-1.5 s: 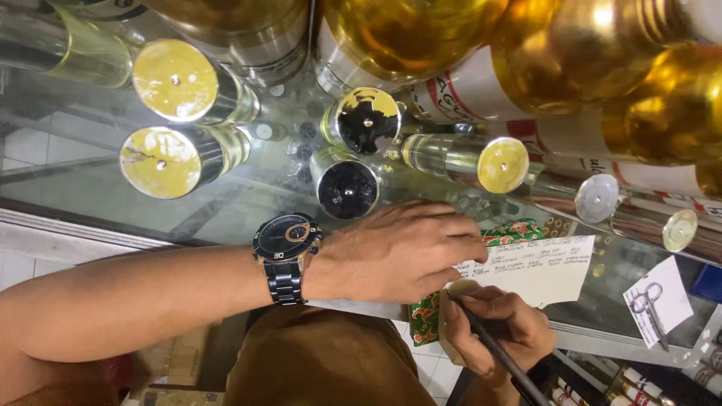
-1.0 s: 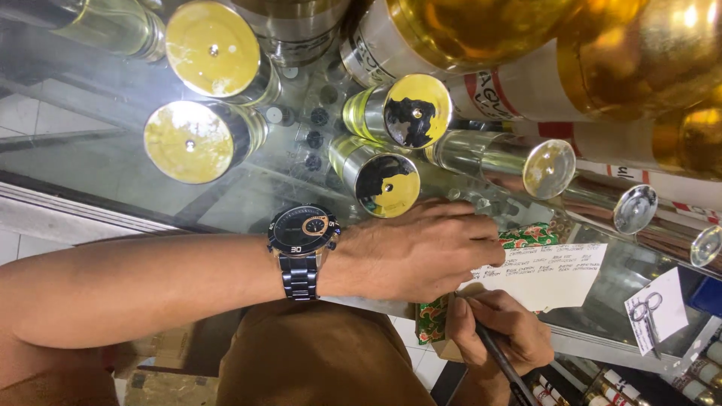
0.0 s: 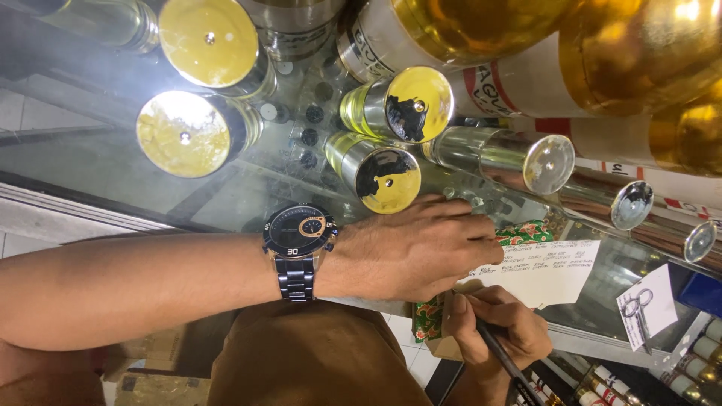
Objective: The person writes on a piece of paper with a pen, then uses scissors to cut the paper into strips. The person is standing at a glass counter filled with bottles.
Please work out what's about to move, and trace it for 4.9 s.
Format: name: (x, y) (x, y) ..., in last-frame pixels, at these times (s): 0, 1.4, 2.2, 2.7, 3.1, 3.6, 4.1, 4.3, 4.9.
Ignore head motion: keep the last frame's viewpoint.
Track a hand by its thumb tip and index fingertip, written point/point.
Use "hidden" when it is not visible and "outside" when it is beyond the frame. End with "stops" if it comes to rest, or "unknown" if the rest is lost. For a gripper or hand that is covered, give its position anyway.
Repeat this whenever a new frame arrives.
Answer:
black pen: (499, 353) (499, 348) (501, 349) (502, 349) (501, 349) (521, 355) (510, 345) stops
right hand: (457, 296)/(475, 317) (462, 292)/(477, 317) (466, 290)/(481, 319) (470, 291)/(487, 325) (466, 290)/(480, 323) (484, 299)/(506, 312) (472, 296)/(489, 310) (475, 299)/(487, 314) (469, 296)/(482, 312)

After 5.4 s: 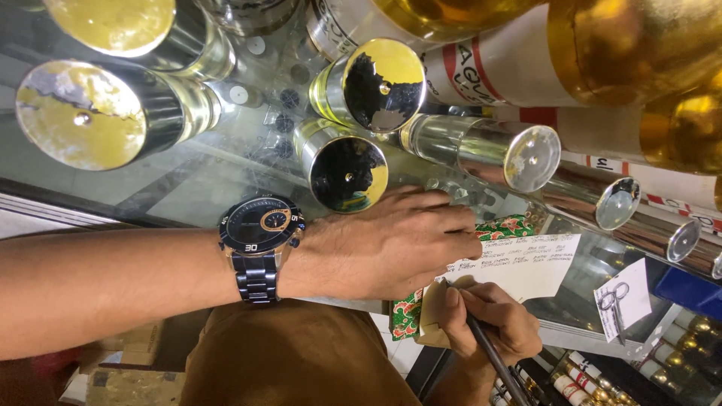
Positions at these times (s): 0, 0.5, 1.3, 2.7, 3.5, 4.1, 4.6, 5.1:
black pen: (486, 344) (487, 343) (489, 342) (498, 348) (473, 349) stops
right hand: (451, 291)/(464, 309) (452, 289)/(464, 309) (456, 286)/(467, 311) (469, 291)/(482, 322) (438, 305)/(453, 315) (433, 297)/(446, 317) (438, 299)/(455, 319) (437, 297)/(452, 320)

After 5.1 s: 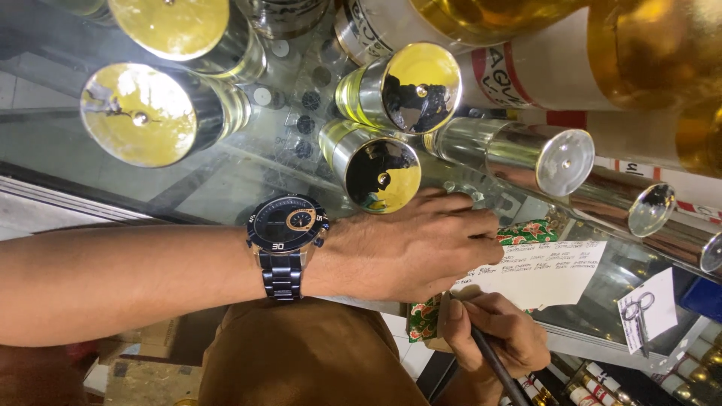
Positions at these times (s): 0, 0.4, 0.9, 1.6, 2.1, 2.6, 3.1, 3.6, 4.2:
black pen: (489, 353) (488, 353) (492, 353) (493, 352) (494, 353) (507, 355) (498, 352) stops
right hand: (454, 300)/(469, 324) (458, 300)/(471, 326) (460, 296)/(477, 328) (462, 297)/(475, 324) (463, 298)/(478, 328) (475, 305)/(488, 324) (468, 299)/(479, 322) (464, 299)/(477, 324) (469, 297)/(480, 324)

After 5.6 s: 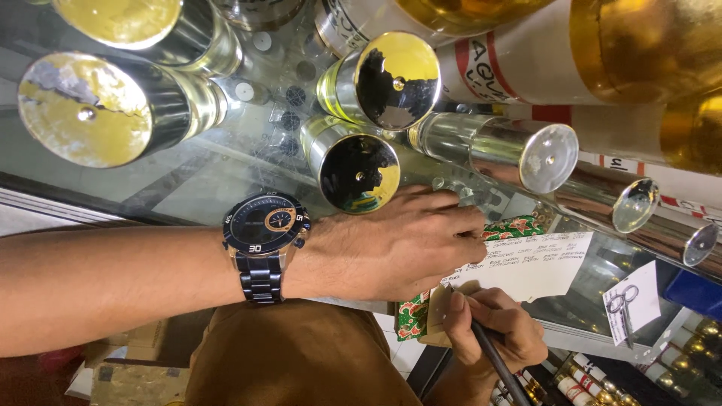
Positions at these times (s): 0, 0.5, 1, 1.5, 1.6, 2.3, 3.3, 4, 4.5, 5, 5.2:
white paper sheet with handwriting: (509, 273) (509, 273) (509, 273) (509, 273) (509, 273) (510, 273) (489, 281) stops
right hand: (459, 295)/(472, 322) (463, 290)/(478, 323) (463, 292)/(474, 320) (467, 290)/(478, 324) (466, 290)/(480, 327) (479, 294)/(487, 331) (456, 302)/(474, 314) (455, 294)/(466, 313) (454, 296)/(470, 318) stops

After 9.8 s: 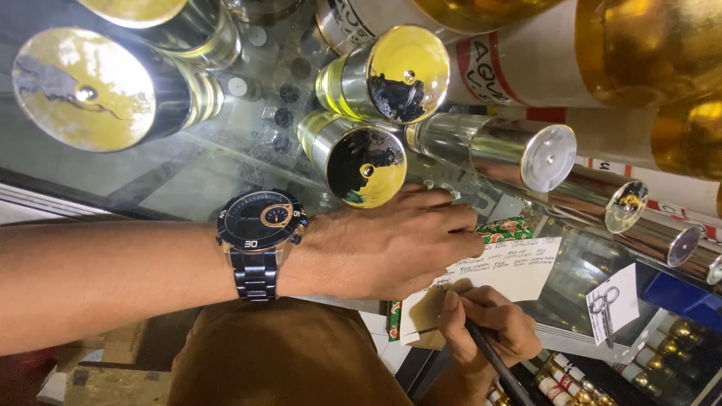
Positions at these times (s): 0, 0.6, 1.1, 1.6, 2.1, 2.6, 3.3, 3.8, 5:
black pen: (485, 347) (488, 346) (491, 346) (487, 346) (500, 384) (519, 398) (329, 339) (340, 303) outside
left hand: (445, 259)/(448, 259) (440, 259)/(450, 262) (442, 260)/(453, 259) (438, 260)/(451, 260) (466, 282)/(482, 283) (235, 403)/(230, 397) unknown
right hand: (451, 294)/(467, 319) (456, 292)/(470, 321) (458, 290)/(478, 323) (456, 290)/(471, 321) (473, 320)/(481, 334) (527, 401)/(488, 365) (337, 281)/(334, 257) (365, 276)/(355, 250) (497, 393)/(534, 356)

